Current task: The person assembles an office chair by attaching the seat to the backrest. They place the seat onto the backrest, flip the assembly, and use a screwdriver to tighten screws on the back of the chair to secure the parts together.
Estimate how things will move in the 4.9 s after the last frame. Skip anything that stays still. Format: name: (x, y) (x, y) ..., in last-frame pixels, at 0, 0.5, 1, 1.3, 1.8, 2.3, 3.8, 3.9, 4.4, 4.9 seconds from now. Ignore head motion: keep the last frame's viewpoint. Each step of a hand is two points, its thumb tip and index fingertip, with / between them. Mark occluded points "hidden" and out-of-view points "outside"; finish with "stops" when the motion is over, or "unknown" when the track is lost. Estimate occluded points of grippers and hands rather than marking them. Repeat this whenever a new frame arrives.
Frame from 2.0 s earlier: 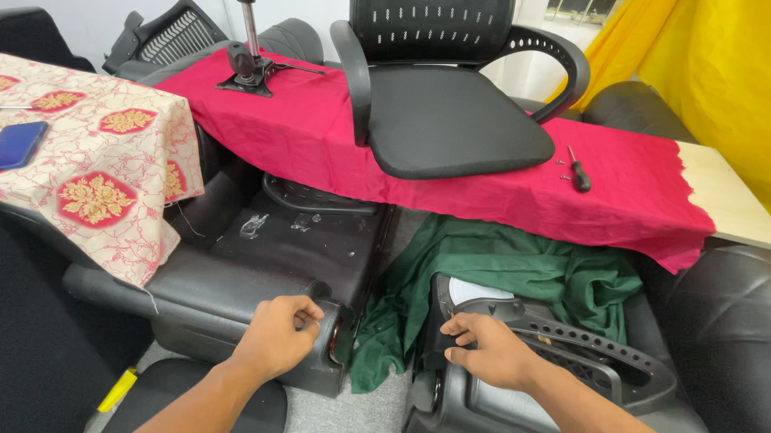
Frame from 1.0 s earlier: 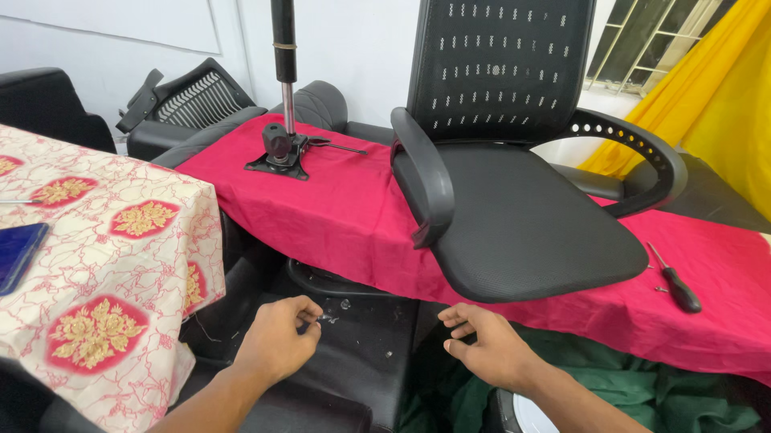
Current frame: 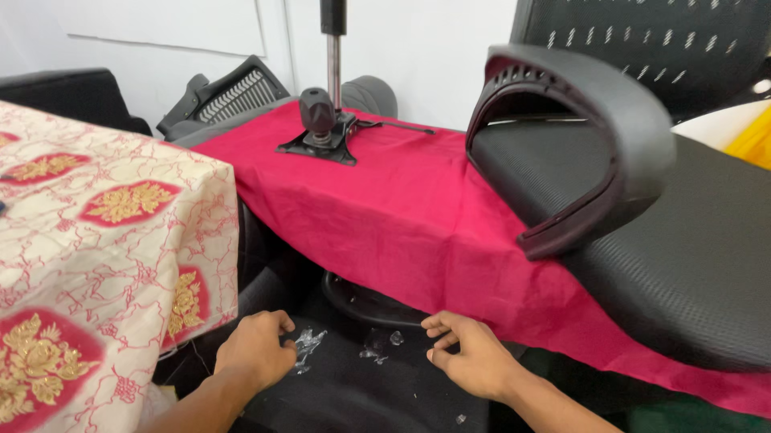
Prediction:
small metal screw: hidden hidden hidden hidden hidden (394, 314) outside outside outside outside
left hand: (289, 347)/(287, 329) (277, 364)/(285, 344) (277, 365)/(282, 360) (279, 362)/(285, 355) (324, 346)/(319, 324) (392, 323)/(382, 270) outside outside outside outside
right hand: (434, 355)/(427, 327) (380, 351)/(373, 333) (362, 349)/(356, 332) (365, 354)/(359, 338) (370, 352)/(367, 335) (404, 326)/(400, 317) outside outside outside outside

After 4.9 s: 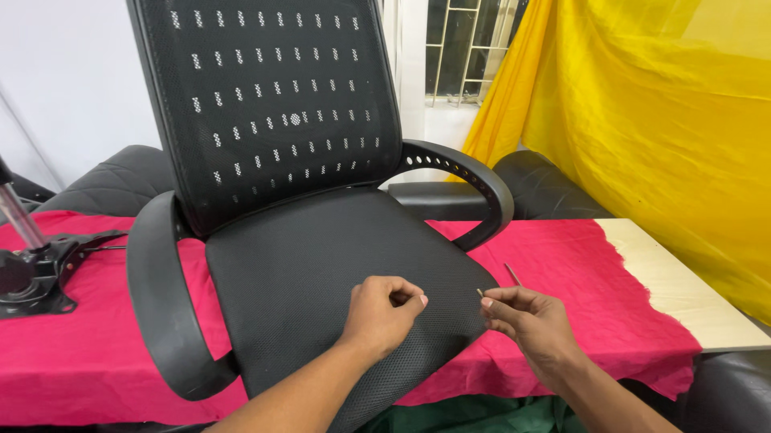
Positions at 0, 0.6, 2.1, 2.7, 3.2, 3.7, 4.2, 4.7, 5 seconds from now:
black mesh office chair seat with backrest and armrests: (307, 204) (307, 204) (307, 204) (307, 204) (307, 204) (327, 203) (316, 207) (322, 205) (313, 207)
small metal screw: (481, 293) hidden (519, 304) stops
left hand: (423, 299)/(420, 303) (419, 326)/(406, 291) (357, 293)/(354, 276) (232, 250)/(225, 241) (205, 252)/(184, 257) (201, 238)/(197, 193) (191, 225)/(189, 231) (196, 227)/(187, 228) (192, 237)/(184, 238)
right hand: (488, 300)/(483, 297) (533, 307)/(533, 302) (459, 303)/(459, 286) (363, 307)/(371, 281) (339, 297)/(355, 271) (460, 211)/(482, 169) (470, 184)/(483, 165) (480, 182)/(486, 179) (477, 171)/(485, 168)

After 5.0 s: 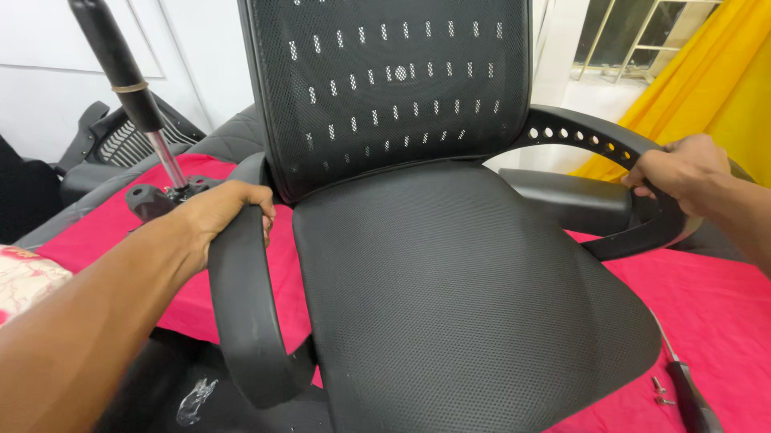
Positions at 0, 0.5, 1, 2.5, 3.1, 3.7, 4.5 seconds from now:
black mesh office chair seat with backrest and armrests: (407, 186) (386, 197) (383, 193) (387, 192) (396, 196) (398, 196) (357, 207)
left hand: (272, 211)/(264, 212) (290, 268)/(282, 277) (284, 247)/(290, 265) (250, 133)/(282, 151) (302, 215)/(298, 239) (311, 206)/(319, 235) (274, 235)/(312, 262)
right hand: (634, 181)/(647, 178) (576, 154)/(590, 146) (550, 147)/(575, 106) (542, 357)/(592, 372) (544, 360)/(538, 382) (569, 339)/(574, 350) (550, 229)/(564, 251)

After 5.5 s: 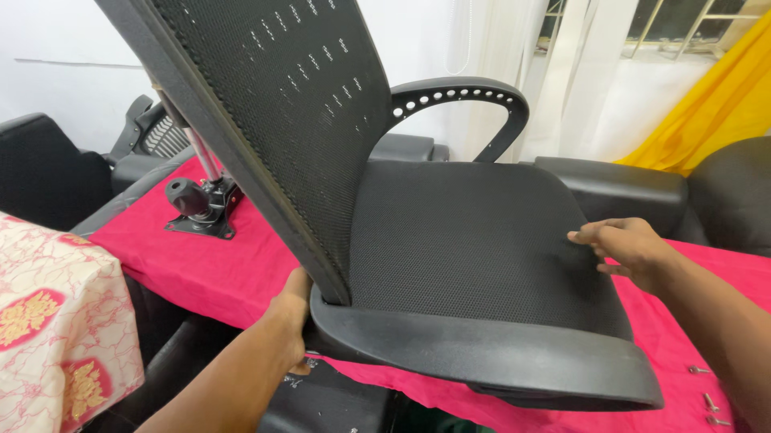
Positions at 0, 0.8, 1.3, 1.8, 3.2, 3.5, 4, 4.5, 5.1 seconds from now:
black mesh office chair seat with backrest and armrests: (385, 216) (404, 206) (383, 211) (375, 209) (440, 221) (436, 219) (430, 213) (423, 203) (456, 186)
left hand: (314, 259)/(326, 294) (355, 221)/(358, 230) (369, 181)/(371, 200) (367, 175)/(365, 201) (315, 248)/(315, 297) (313, 254)/(311, 306) (328, 253)/(292, 288) (295, 177)/(282, 200) (306, 142)/(323, 177)
right hand: (575, 237)/(581, 235) (611, 320)/(604, 318) (696, 373)/(631, 372) (705, 380)/(664, 384) (727, 197)/(692, 214) (702, 219)/(670, 224) (730, 230)/(693, 231) (711, 282)/(652, 284) (727, 287)/(664, 275)

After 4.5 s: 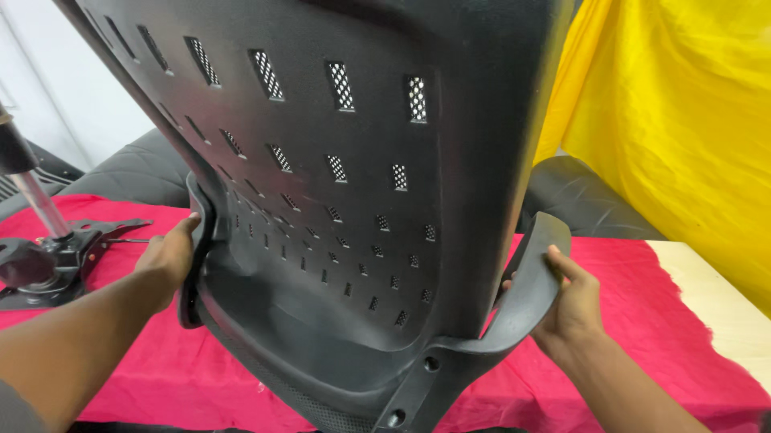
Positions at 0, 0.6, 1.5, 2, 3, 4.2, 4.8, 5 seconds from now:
black mesh office chair seat with backrest and armrests: (337, 223) (365, 203) (373, 186) (376, 212) (383, 208) (357, 210) (343, 210) (347, 213)
left hand: (194, 214)/(178, 242) (202, 177)/(223, 213) (153, 189)/(182, 246) (141, 229)/(170, 279) (179, 233)/(190, 264) (178, 251)/(171, 279) (192, 270)/(158, 286) (196, 271)/(166, 283)
right hand: (553, 248)/(520, 258) (561, 246)/(526, 247) (534, 178)/(519, 179) (538, 215)/(526, 218) (527, 221)/(513, 225) (540, 234)/(524, 251) (571, 319)/(561, 317) (564, 340)/(567, 331)

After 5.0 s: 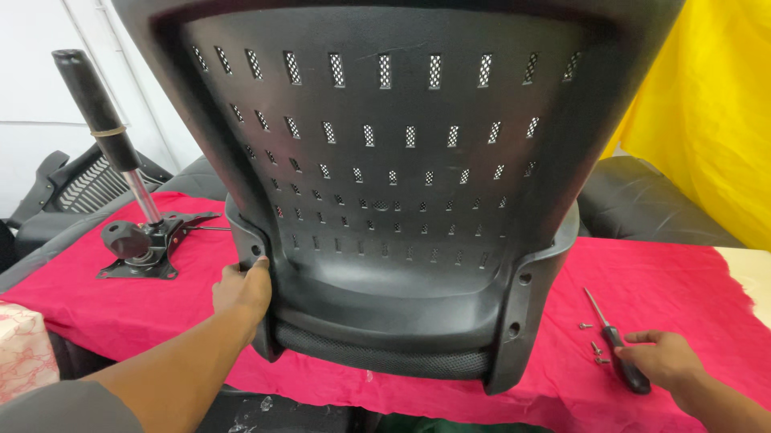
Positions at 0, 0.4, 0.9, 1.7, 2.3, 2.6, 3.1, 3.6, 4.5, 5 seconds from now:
black mesh office chair seat with backrest and armrests: (395, 210) (393, 210) (392, 212) (389, 215) (385, 211) (387, 214) (395, 225) (400, 229) (394, 221) (391, 217)
black-handled screwdriver: (614, 339) (618, 335) (597, 292) outside outside outside outside outside outside outside
left hand: (263, 258)/(239, 267) (270, 265)/(244, 267) (290, 259)/(246, 251) (401, 275)/(391, 276) (402, 292)/(396, 286) (396, 301)/(391, 293) (409, 309)/(401, 298) (431, 314)/(415, 301) (501, 317)/(474, 290) (555, 328)/(527, 299)
right hand: (621, 351)/(626, 343) (624, 362)/(636, 351) (598, 298)/(587, 298) (525, 366)/(528, 336) (500, 405)/(503, 374) (493, 424)/(502, 390) outside/(510, 418) outside/(531, 408) outside/(550, 416) outside/(574, 432)

